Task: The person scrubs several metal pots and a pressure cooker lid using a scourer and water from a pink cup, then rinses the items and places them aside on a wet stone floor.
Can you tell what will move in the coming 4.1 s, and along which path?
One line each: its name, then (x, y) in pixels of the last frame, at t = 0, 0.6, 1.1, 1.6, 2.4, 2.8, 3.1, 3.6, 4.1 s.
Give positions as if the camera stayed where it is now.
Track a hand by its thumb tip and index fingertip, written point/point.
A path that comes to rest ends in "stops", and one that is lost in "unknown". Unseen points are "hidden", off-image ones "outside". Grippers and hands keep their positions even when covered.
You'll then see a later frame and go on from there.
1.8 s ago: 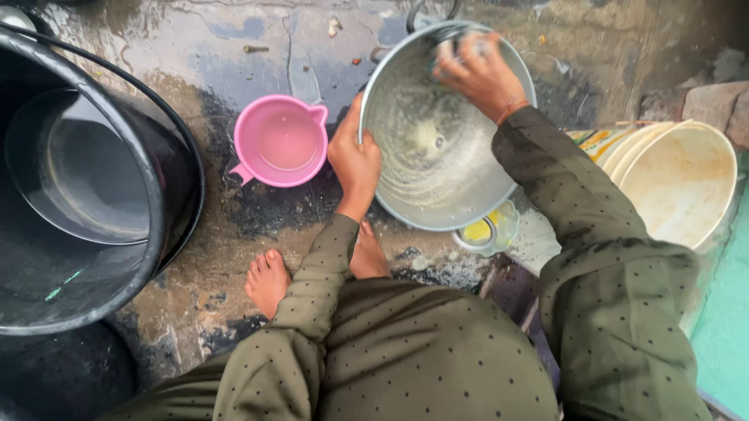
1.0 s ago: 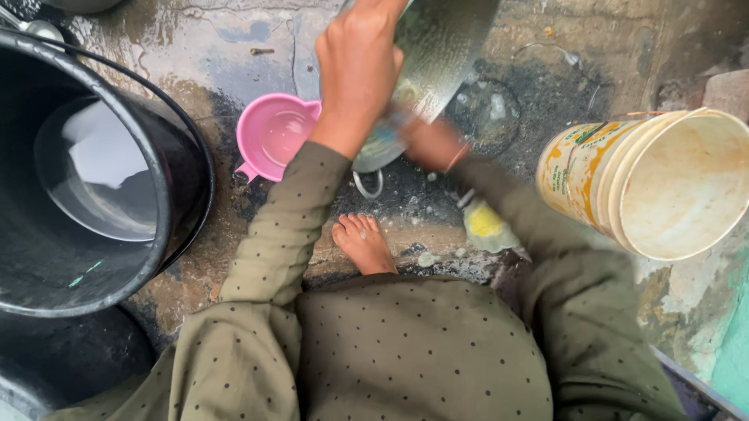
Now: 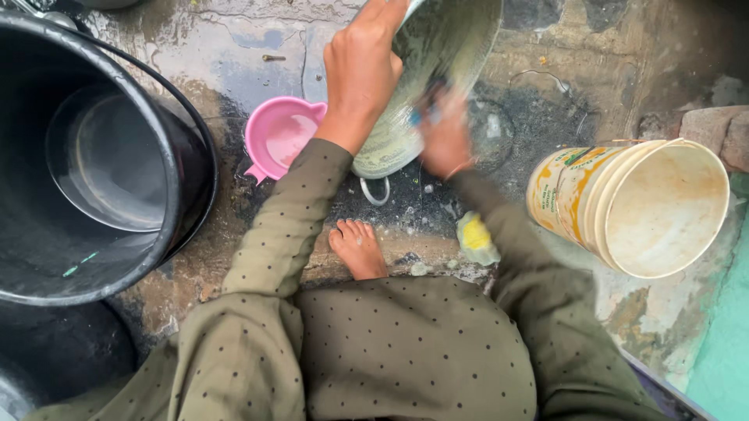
two-handled aluminium pot: (428, 70) (427, 81) (438, 93) (401, 128) (414, 106) (416, 108) (414, 124) (426, 112) (418, 105)
blue scrubbing cloth: (424, 112) (465, 21) (374, 166) (434, 73) (401, 152) (390, 178) (396, 145) (406, 93) hidden
steel wool scourer: (435, 91) (467, 5) hidden hidden hidden hidden hidden hidden hidden
left hand: (384, 44)/outside (390, 49)/outside (429, 57)/(436, 6) (427, 152)/(404, 43) (390, 64)/outside (387, 57)/(425, 12) (379, 63)/(419, 18) (362, 89)/(394, 24) (357, 89)/(385, 26)
right hand: (418, 126)/(425, 94) (461, 69)/(457, 29) (351, 176)/(362, 157) (455, 51)/(426, 40) (425, 96)/(425, 68) (398, 181)/(370, 173) (433, 77)/(412, 47) (365, 124)/(372, 106) (347, 120)/(346, 105)

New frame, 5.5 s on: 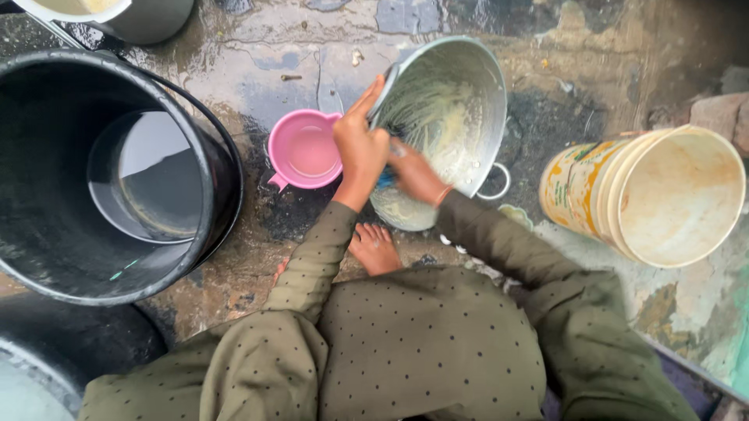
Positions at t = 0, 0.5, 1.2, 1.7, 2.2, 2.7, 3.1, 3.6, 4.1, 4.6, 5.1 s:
two-handled aluminium pot: (440, 131) (453, 136) (448, 142) (459, 131) (464, 143) (465, 132) (459, 137) (458, 136) (451, 130) (445, 132) (453, 122)
blue scrubbing cloth: (387, 175) (442, 165) (422, 173) (408, 178) (474, 147) (435, 174) (449, 177) (396, 197) (443, 66) (448, 95) (415, 196)
steel wool scourer: hidden hidden (438, 78) hidden hidden hidden hidden hidden hidden (452, 71) hidden
left hand: (371, 130)/(378, 79) (381, 145)/(387, 95) (378, 151)/(382, 97) (386, 146)/(396, 89) (393, 143)/(415, 86) (397, 140)/(417, 83) (385, 146)/(399, 91) (382, 143)/(395, 90) (378, 140)/(376, 102) (375, 132)/(370, 97) (372, 129)/(364, 91)
right hand: (407, 161)/(389, 143) (448, 159)/(432, 144) (453, 109)/(434, 101) (407, 187)/(405, 178) (481, 153)/(469, 140) (420, 188)/(439, 153) (459, 185)/(449, 170) (402, 206)/(397, 181) (388, 103)/(393, 81) (474, 95)/(439, 77) (410, 216)/(410, 184)

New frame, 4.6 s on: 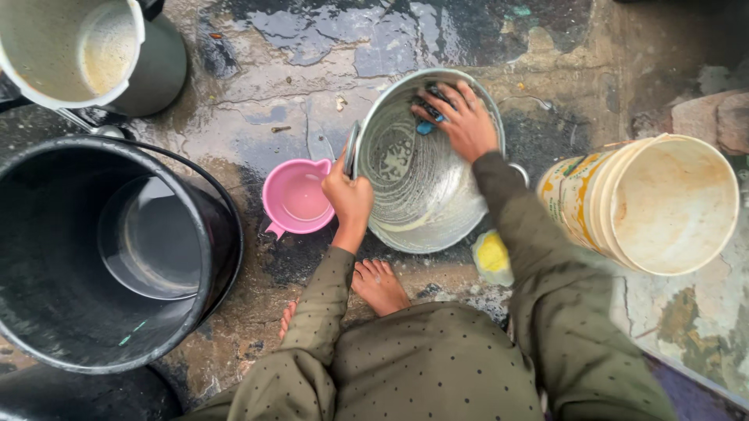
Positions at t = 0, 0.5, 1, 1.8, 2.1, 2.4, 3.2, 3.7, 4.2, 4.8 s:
two-handled aluminium pot: (426, 161) (432, 152) (440, 171) (413, 197) (397, 179) (401, 161) (405, 165) (404, 171) (405, 172) (410, 175)
blue scrubbing cloth: (427, 123) (403, 225) (418, 245) (402, 241) (390, 253) (415, 213) (399, 99) (413, 87) (408, 97) (421, 88)
steel wool scourer: (428, 101) hidden hidden hidden hidden hidden (413, 78) hidden hidden hidden
left hand: (359, 167)/(351, 135) (356, 165)/(345, 130) (360, 160)/(326, 135) (324, 180)/(311, 162) (320, 174)/(310, 140) (320, 136)/(323, 125) (342, 165)/(329, 150) (342, 163)/(332, 159) (342, 155)/(339, 154) (347, 156)/(342, 153)
right hand: (452, 120)/(416, 108) (400, 245)/(398, 213) (413, 264)/(424, 244) (410, 263)/(402, 239) (407, 270)/(385, 244) (427, 226)/(407, 208) (412, 114)/(390, 84) (427, 110)/(423, 61) (432, 116)/(407, 72) (437, 107)/(434, 64)

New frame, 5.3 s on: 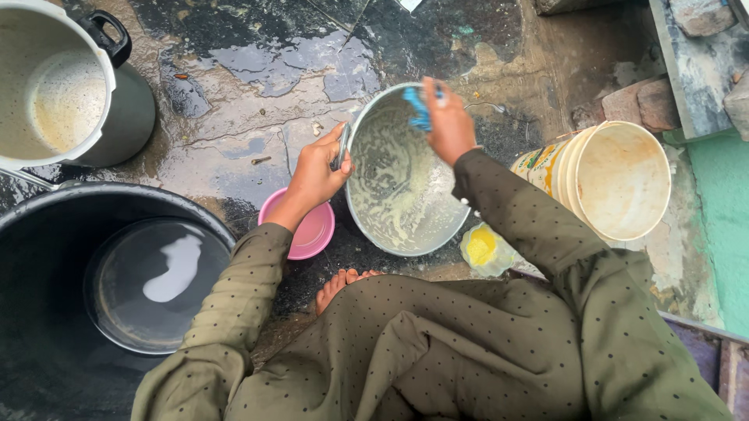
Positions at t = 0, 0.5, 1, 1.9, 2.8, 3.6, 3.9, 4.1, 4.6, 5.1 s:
blue scrubbing cloth: (418, 108) (433, 110) (402, 111) (477, 118) (441, 152) (380, 165) (373, 201) (382, 163) (376, 180) (379, 181)
steel wool scourer: hidden hidden hidden (466, 146) (429, 181) (374, 133) (370, 166) (372, 132) (371, 145) (373, 148)
left hand: (348, 165)/(344, 163) (350, 166)/(345, 163) (348, 162)/(341, 161) (348, 165)/(349, 160) (340, 144)/(349, 147) (348, 144)/(355, 157) (350, 146)/(357, 159) stops
right hand: (434, 125)/(425, 79) (438, 123)/(443, 97) (424, 118)/(401, 78) (483, 131)/(471, 113) (448, 164)/(428, 143) (400, 162)/(361, 145) (374, 199)/(354, 178) (380, 177)/(361, 158) (374, 181)/(359, 170) (378, 172)/(359, 169)

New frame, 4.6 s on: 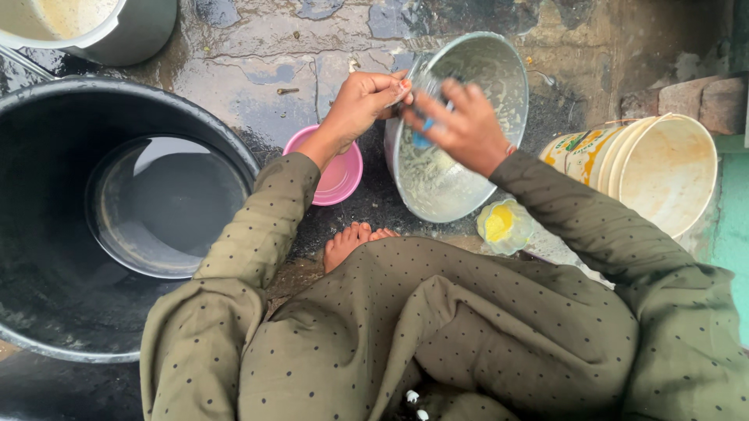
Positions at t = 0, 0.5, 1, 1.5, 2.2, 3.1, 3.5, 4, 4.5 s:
two-handled aluminium pot: (456, 129) (453, 130) (454, 128) (454, 130) (451, 127) (449, 130) (453, 130) (452, 126) (459, 101)
blue scrubbing cloth: (423, 129) (424, 131) (425, 127) (431, 118) (451, 133) (417, 109) (398, 162) (446, 95) (432, 161)
steel wool scourer: (426, 87) (426, 91) (427, 89) (434, 80) hidden (411, 75) (401, 121) (446, 115) (486, 95)
left hand: (402, 87)/(406, 104) (402, 88)/(406, 104) (403, 88)/(408, 105) (404, 86)/(410, 105) (404, 84)/(408, 103) (396, 79)/(403, 104) (395, 80)/(398, 105) (378, 67)/(389, 88) (385, 79)/(364, 73)
right hand: (419, 130)/(406, 114) (425, 120)/(406, 113) (428, 116)/(409, 109) (434, 113)/(412, 105) (451, 128)/(432, 114) (430, 108)/(410, 82) (405, 148)/(394, 139) (448, 107)/(434, 72) (436, 163)/(427, 140)

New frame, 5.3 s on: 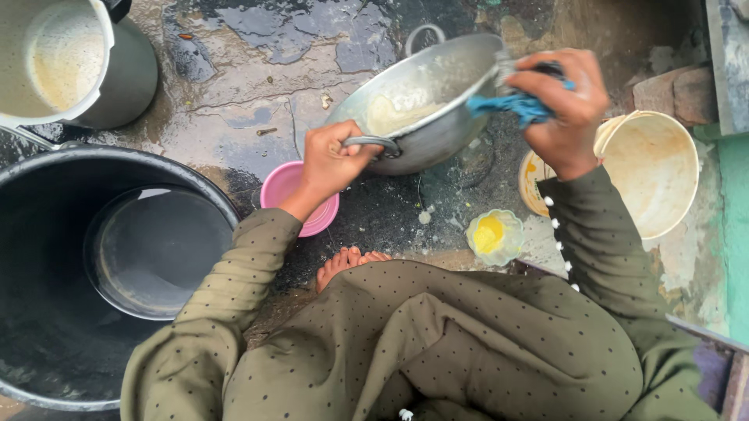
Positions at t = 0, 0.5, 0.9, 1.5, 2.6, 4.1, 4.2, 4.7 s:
two-handled aluminium pot: (415, 108) (444, 121) (433, 138) (427, 130) (433, 137) (411, 146) stops
blue scrubbing cloth: (515, 105) (541, 84) (485, 105) (467, 123) (504, 224) (460, 226) stops
steel wool scourer: (506, 72) (506, 70) (507, 68) (439, 105) (433, 118) (433, 111) stops
left hand: (377, 143)/(361, 150) (408, 121)/(378, 117) (403, 122)/(384, 108) (393, 109)/(383, 101) (408, 143)/(414, 102) (412, 146)/(380, 94) (412, 147)/(379, 98) (403, 147)/(379, 91)
right hand: (518, 95)/(509, 86) (538, 89)/(539, 69) (480, 112)/(484, 81) (472, 121)/(450, 91) (522, 191)/(526, 165) (425, 122)/(416, 101) (427, 123)/(419, 103) (431, 122)/(426, 106)

